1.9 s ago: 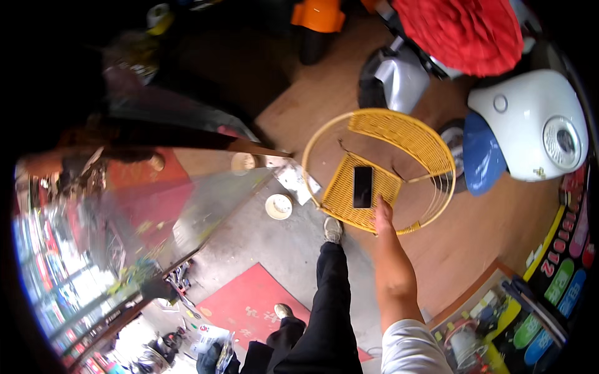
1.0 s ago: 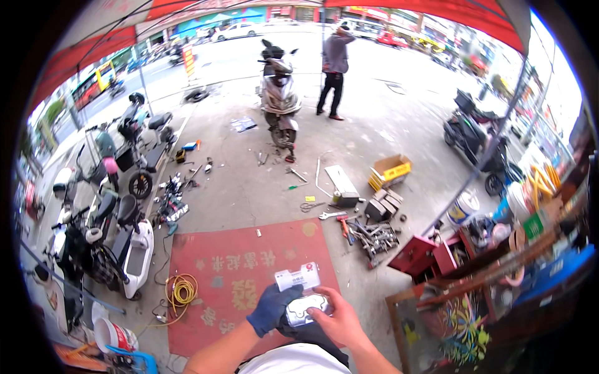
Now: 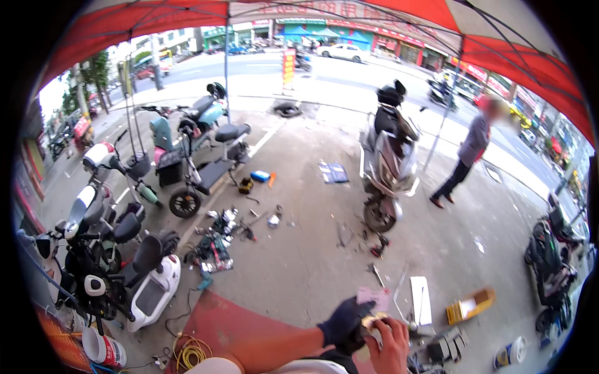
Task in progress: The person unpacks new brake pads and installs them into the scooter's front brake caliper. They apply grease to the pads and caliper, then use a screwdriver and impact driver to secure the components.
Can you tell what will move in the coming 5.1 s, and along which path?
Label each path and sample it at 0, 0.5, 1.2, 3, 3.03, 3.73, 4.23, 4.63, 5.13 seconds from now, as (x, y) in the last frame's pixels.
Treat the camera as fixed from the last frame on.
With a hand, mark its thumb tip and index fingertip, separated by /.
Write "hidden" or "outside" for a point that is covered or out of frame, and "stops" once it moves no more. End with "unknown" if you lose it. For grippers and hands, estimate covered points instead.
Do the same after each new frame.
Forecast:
clear plastic brake pad package: (373, 310) (349, 235) (380, 215) (363, 226) (363, 226) (365, 230) (396, 255) (390, 272) (357, 257)
small printed paper card: (373, 298) (369, 193) (389, 165) (407, 182) (408, 181) hidden hidden hidden (340, 242)
gold brake pad: (373, 321) (376, 210) (400, 182) (419, 187) (418, 185) (407, 186) (416, 211) (418, 225) (408, 210)
left hand: (372, 303)/(376, 301) (369, 198)/(371, 198) (388, 168)/(390, 166) (402, 179)/(402, 183) (401, 178)/(402, 183) (404, 180)/(403, 182) (411, 194)/(409, 199) (418, 204)/(414, 209) (405, 201)/(401, 207)
right hand: (369, 340)/(382, 320) (370, 220)/(387, 205) (405, 183)/(400, 180) (415, 184)/(415, 185) (414, 183)/(415, 183) (404, 186)/(407, 190) (409, 207)/(410, 211) (413, 221)/(414, 226) (410, 213)/(409, 216)

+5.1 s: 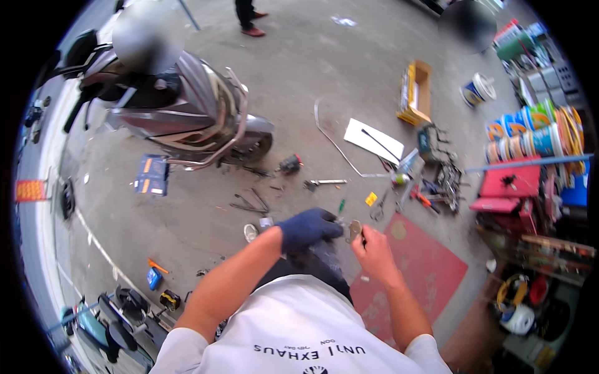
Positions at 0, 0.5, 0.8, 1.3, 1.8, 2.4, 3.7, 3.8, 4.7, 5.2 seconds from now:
clear plastic brake pad package: (325, 251) (339, 242) (325, 204) stops
gold brake pad: (355, 232) (337, 234) (297, 209) (287, 191) (287, 193) (287, 193) (287, 193) (287, 193) (287, 193) (282, 193)
gold brake pad: hidden (332, 249) (299, 219) (289, 204) (280, 192) stops
left hand: (337, 233)/(336, 235) (312, 222)/(303, 220) (249, 201)/(252, 206) (243, 172)/(248, 172) (239, 169)/(244, 169) (261, 187)/(265, 187) (271, 192)/(271, 198) (270, 191)/(270, 197) (272, 214)/(275, 207) (253, 179)/(252, 176)
right hand: (365, 236)/(365, 236) (335, 222)/(329, 226) (295, 206)/(296, 206) (289, 191)/(292, 186) (266, 192)/(262, 188) (265, 196)/(264, 191) (268, 182)/(266, 175) (266, 184)/(264, 175) (255, 217)/(252, 212) (288, 196)/(288, 190)

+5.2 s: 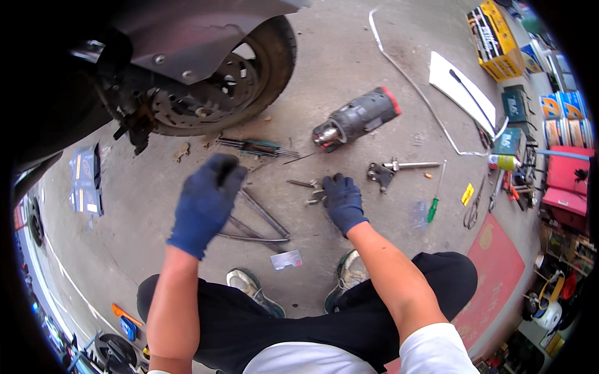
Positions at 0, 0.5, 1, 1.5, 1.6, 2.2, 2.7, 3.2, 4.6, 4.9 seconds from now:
gold brake pad: (319, 194) (232, 224) (186, 228) (230, 222) (240, 222) (266, 224) (275, 244) (274, 249) (262, 203) (258, 205)
gold brake pad: (314, 200) (226, 201) (200, 208) (245, 192) (253, 189) (279, 174) (286, 189) (292, 195) (286, 171) (280, 168)
thin metal pad bracket: (301, 183) (278, 187) (273, 173) (312, 177) (320, 174) (336, 170) (308, 181) (310, 193) (305, 169) (299, 157)
left hand: (243, 172)/(238, 163) (241, 185)/(257, 184) (202, 186)/(225, 181) (238, 178)/(265, 169) (243, 178)/(271, 168) (265, 177)/(286, 160) (289, 202)/(294, 165) (291, 218)/(302, 174) (252, 159)/(274, 141) (254, 157)/(279, 140)
right hand: (328, 196)/(328, 182) (271, 178)/(277, 172) (270, 180)/(275, 180) (318, 173)/(309, 182) (327, 165)/(312, 177) (340, 165)/(330, 168) (315, 194)/(316, 195) (316, 208)/(320, 203) (312, 165)/(300, 173) (315, 166)/(306, 168)

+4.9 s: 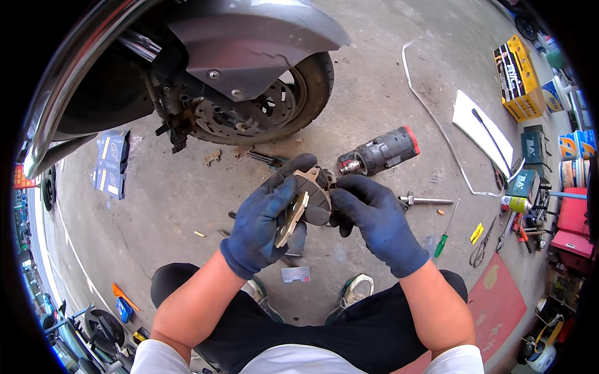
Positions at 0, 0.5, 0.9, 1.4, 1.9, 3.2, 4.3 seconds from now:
gold brake pad: (292, 220) (294, 223) (288, 218) (287, 222) (282, 243) (279, 223) (348, 186)
gold brake pad: (313, 192) (314, 203) (307, 197) (310, 201) (310, 209) (292, 181) (298, 184)
thin metal pad bracket: (327, 182) (338, 189) (333, 190) (321, 200) (325, 200) (300, 165) (309, 172)
left hand: (290, 178)/(312, 166) (298, 182)/(314, 180) (289, 177)/(308, 174) (290, 181)/(310, 169) (292, 208)/(310, 171) (278, 188)/(287, 149) (299, 194)/(298, 154)
right hand: (340, 193)/(332, 193) (346, 190)/(338, 188) (347, 201)/(341, 189) (333, 212)/(327, 204) (341, 210)/(340, 204) (331, 215)/(316, 220) (358, 201)/(360, 177)

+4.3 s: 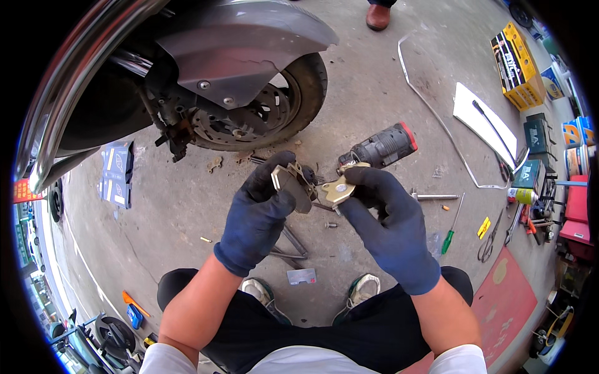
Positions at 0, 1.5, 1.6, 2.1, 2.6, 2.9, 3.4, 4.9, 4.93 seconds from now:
gold brake pad: (341, 187) (309, 197) (311, 193) (328, 199) (296, 201) (245, 178) (209, 146) (211, 154) (209, 156)
gold brake pad: (291, 188) (291, 191) (298, 194) (319, 198) (295, 191) (247, 167) (205, 147) (204, 163) (202, 164)
front brake caliper: (175, 139) (175, 139) (175, 139) (175, 139) (178, 137) (220, 144) (221, 146) (200, 169) (198, 169)
left hand: (290, 198)/(291, 158) (301, 206)/(302, 177) (307, 209)/(302, 178) (307, 207)/(306, 184) (185, 131)/(185, 128) (181, 122)/(213, 111) (196, 125)/(223, 118) (179, 135)/(208, 128) (178, 136)/(206, 129)
right hand: (351, 202)/(352, 177) (317, 224)/(320, 197) (312, 231)/(318, 195) (326, 214)/(328, 198) (299, 212)/(304, 202) (251, 194)/(253, 176) (216, 161)/(212, 144) (200, 173)/(215, 137) (196, 173)/(212, 138)

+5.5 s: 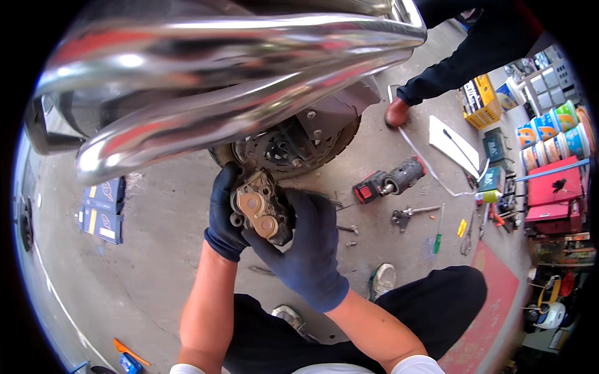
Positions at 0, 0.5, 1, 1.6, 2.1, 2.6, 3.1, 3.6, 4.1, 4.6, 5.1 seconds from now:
front brake caliper: (260, 208) (247, 210) (222, 207) (209, 207) (230, 206) (232, 210) (249, 204) (244, 209) (237, 201) (254, 174) (250, 169)
small brake pad pin: (289, 234) (289, 234) (289, 234) (289, 234) (289, 228) (290, 218) (290, 201) (302, 201) (321, 217) (339, 231) (355, 243)
left hand: (224, 166)/(259, 161) (207, 171)/(252, 172) (193, 204)/(226, 190) (182, 192)/(223, 194) (192, 196)/(229, 187) (192, 204)/(248, 188) (216, 205)/(251, 186) (205, 201)/(257, 189) (204, 201)/(236, 183) (234, 191)/(257, 173) (246, 182)/(254, 163)
right hand: (255, 226)/(286, 187) (253, 240)/(281, 196) (353, 226)/(357, 218) (323, 226)/(324, 220) (280, 240)/(284, 237) (287, 221)/(288, 218) (299, 206)/(302, 196) (308, 208)/(313, 199) (297, 200)/(300, 193) (340, 220)/(344, 208) (365, 244)/(367, 239)

